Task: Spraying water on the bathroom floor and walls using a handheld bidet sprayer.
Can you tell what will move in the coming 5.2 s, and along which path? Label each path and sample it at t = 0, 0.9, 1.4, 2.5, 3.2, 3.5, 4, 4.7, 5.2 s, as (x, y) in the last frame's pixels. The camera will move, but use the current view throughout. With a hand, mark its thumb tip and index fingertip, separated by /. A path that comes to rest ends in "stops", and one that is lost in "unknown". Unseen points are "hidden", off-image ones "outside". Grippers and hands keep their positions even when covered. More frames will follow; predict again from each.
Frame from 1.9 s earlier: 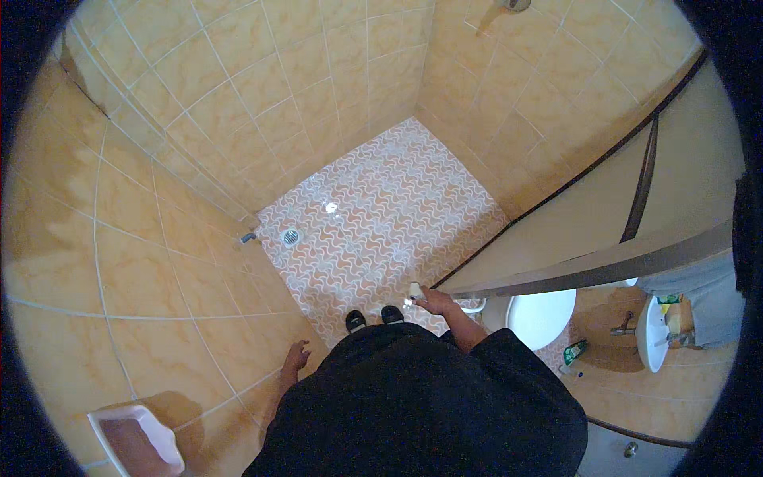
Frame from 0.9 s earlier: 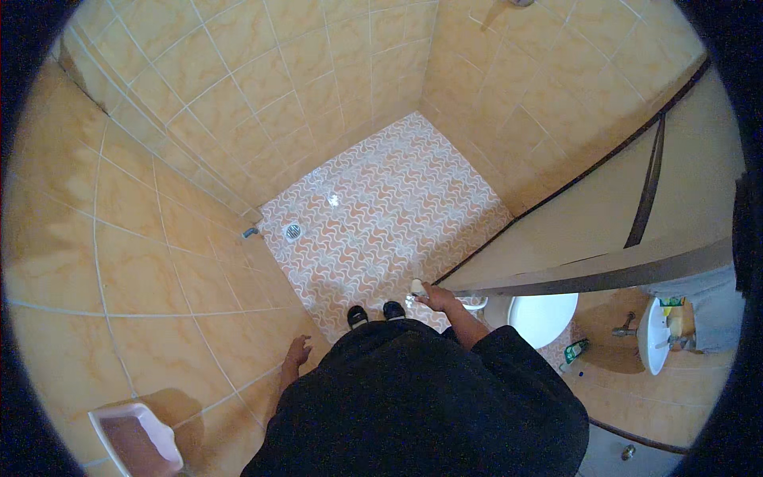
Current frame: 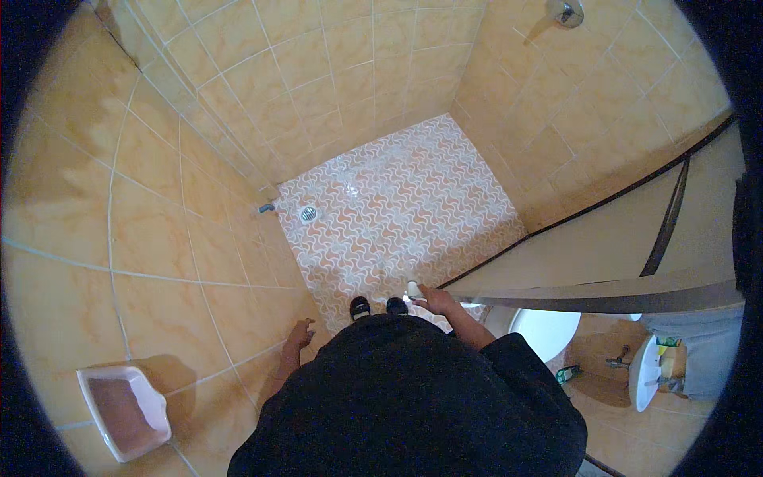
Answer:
white handheld bidet sprayer: (414, 290) (406, 298) (405, 300) (396, 312) (411, 291) (419, 289) (439, 279) (427, 291) (422, 296)
right hand: (415, 303)/(421, 285) (408, 310)/(412, 290) (408, 312)/(410, 293) (408, 320)/(399, 308) (410, 304)/(416, 286) (417, 301)/(426, 286) (434, 288)/(444, 279) (424, 301)/(433, 288) (420, 307)/(429, 292)

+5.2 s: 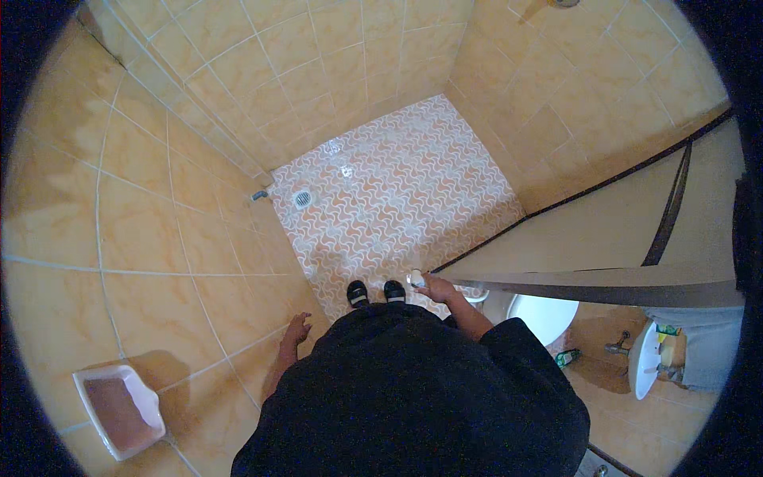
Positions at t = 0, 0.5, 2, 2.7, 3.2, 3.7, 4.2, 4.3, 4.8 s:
white handheld bidet sprayer: (417, 279) (415, 283) (428, 271) (433, 269) (433, 265) (430, 265) (423, 271) (421, 270) (409, 272)
left hand: (311, 326)/(309, 315) (311, 326)/(309, 315) (310, 329)/(307, 317) (311, 327)/(309, 317) (310, 327)/(308, 316) (309, 326)/(307, 314) (309, 326)/(308, 314) (309, 326)/(307, 315) (348, 274)/(350, 264)
right hand: (416, 291)/(425, 275) (414, 295)/(421, 282) (423, 282)/(434, 270) (427, 280)/(440, 267) (429, 277)/(441, 262) (426, 276)/(437, 264) (420, 282)/(431, 267) (420, 283)/(431, 267) (412, 287)/(416, 268)

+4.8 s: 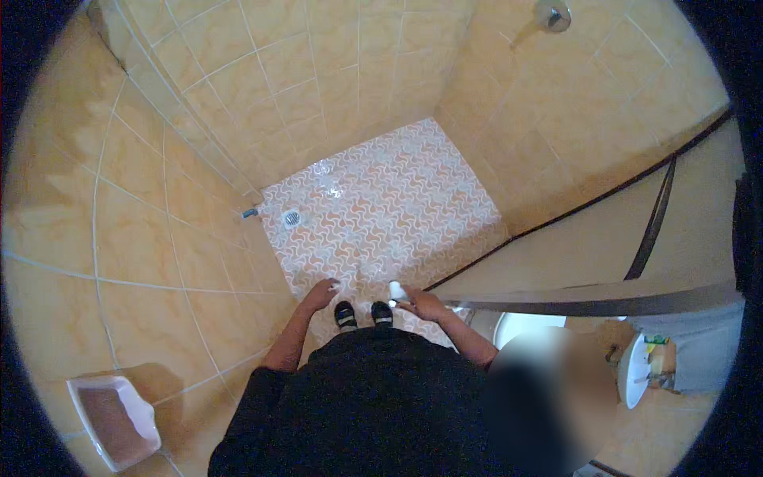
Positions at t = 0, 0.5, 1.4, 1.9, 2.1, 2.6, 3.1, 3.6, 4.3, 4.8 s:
white handheld bidet sprayer: (398, 292) (403, 301) (434, 264) (425, 270) (416, 277) (405, 287) (398, 294) (405, 291) (423, 289) (428, 280)
left hand: (337, 293)/(339, 283) (401, 260)/(400, 259) (295, 311)/(291, 295) (300, 335)/(296, 323) (301, 325)/(298, 314) (300, 337)/(297, 325) (307, 333)/(303, 321) (304, 335)/(301, 323) stops
right hand: (400, 306)/(404, 288) (407, 318)/(412, 293) (430, 276)/(439, 265) (422, 282)/(429, 270) (414, 289)/(422, 272) (406, 300)/(414, 285) (399, 307)/(406, 288) (405, 303)/(411, 285) (419, 298)/(428, 283) (422, 288)/(433, 279)

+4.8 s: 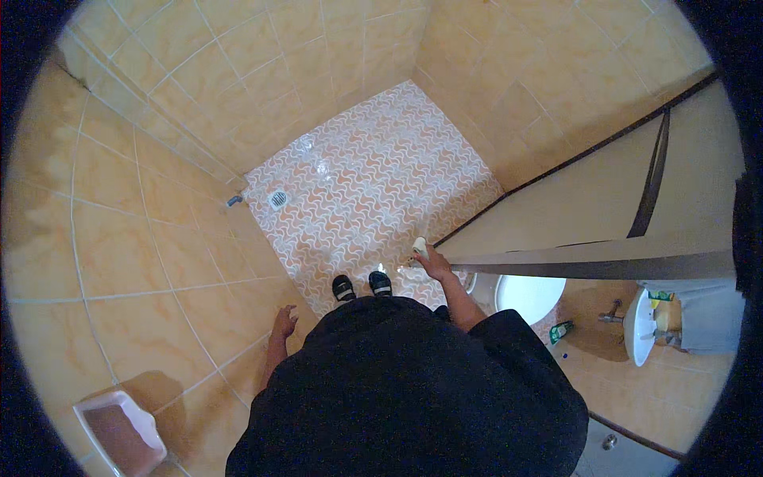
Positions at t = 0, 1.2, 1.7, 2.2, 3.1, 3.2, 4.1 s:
white handheld bidet sprayer: (421, 247) (430, 231) (427, 230) (431, 238) (431, 245) (430, 247) (404, 253)
left hand: (298, 318)/(294, 306) (293, 317)/(290, 304) (294, 315)/(292, 303) (298, 306)/(295, 294) (298, 300)/(297, 289) stops
right hand: (415, 256)/(426, 244) (422, 242)/(438, 236) (419, 242)/(439, 230) (421, 250)/(443, 238) (424, 259)/(443, 246) (423, 261)/(441, 246) (407, 269)/(416, 255)

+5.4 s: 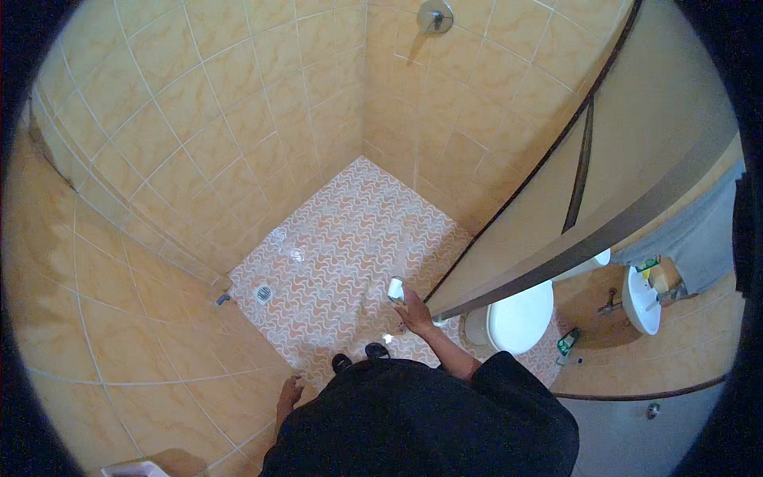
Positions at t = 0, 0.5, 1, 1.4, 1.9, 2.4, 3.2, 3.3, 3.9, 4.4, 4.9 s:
white handheld bidet sprayer: (396, 290) (389, 299) (375, 332) (381, 329) (373, 338) (370, 347) (371, 351) (369, 351) (386, 366) (392, 381) (389, 381)
left hand: (303, 388)/(298, 377) (303, 388)/(297, 378) (305, 386)/(299, 376) (307, 385)/(302, 375) (309, 387)/(304, 378) (313, 389)/(307, 378) (337, 417)/(329, 409) (338, 418)/(330, 411) (358, 440)/(349, 433) (366, 444)/(357, 437) (372, 449)/(363, 444)
right hand: (394, 306)/(404, 286) (392, 315)/(398, 295) (385, 343)/(382, 324) (389, 340)/(388, 321) (385, 347)/(378, 330) (383, 353)/(373, 336) (386, 359)/(372, 341) (385, 360)/(372, 342) (401, 370)/(388, 358) (407, 380)/(392, 373) (407, 382)/(391, 372)

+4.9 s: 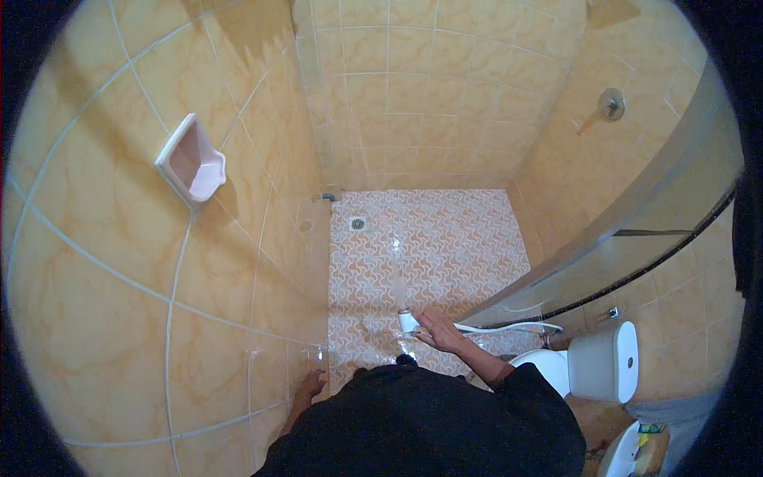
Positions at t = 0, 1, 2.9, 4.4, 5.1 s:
white handheld bidet sprayer: (408, 322) (406, 329) (411, 343) stops
left hand: (326, 381)/(324, 372) (330, 390)/(327, 381) (328, 399)/(324, 388) (331, 397)/(327, 388) (333, 391)/(330, 381)
right hand: (419, 335)/(416, 316) (417, 341)/(412, 321) (416, 353)/(411, 341) (422, 347)/(417, 327) (425, 348)/(416, 331)

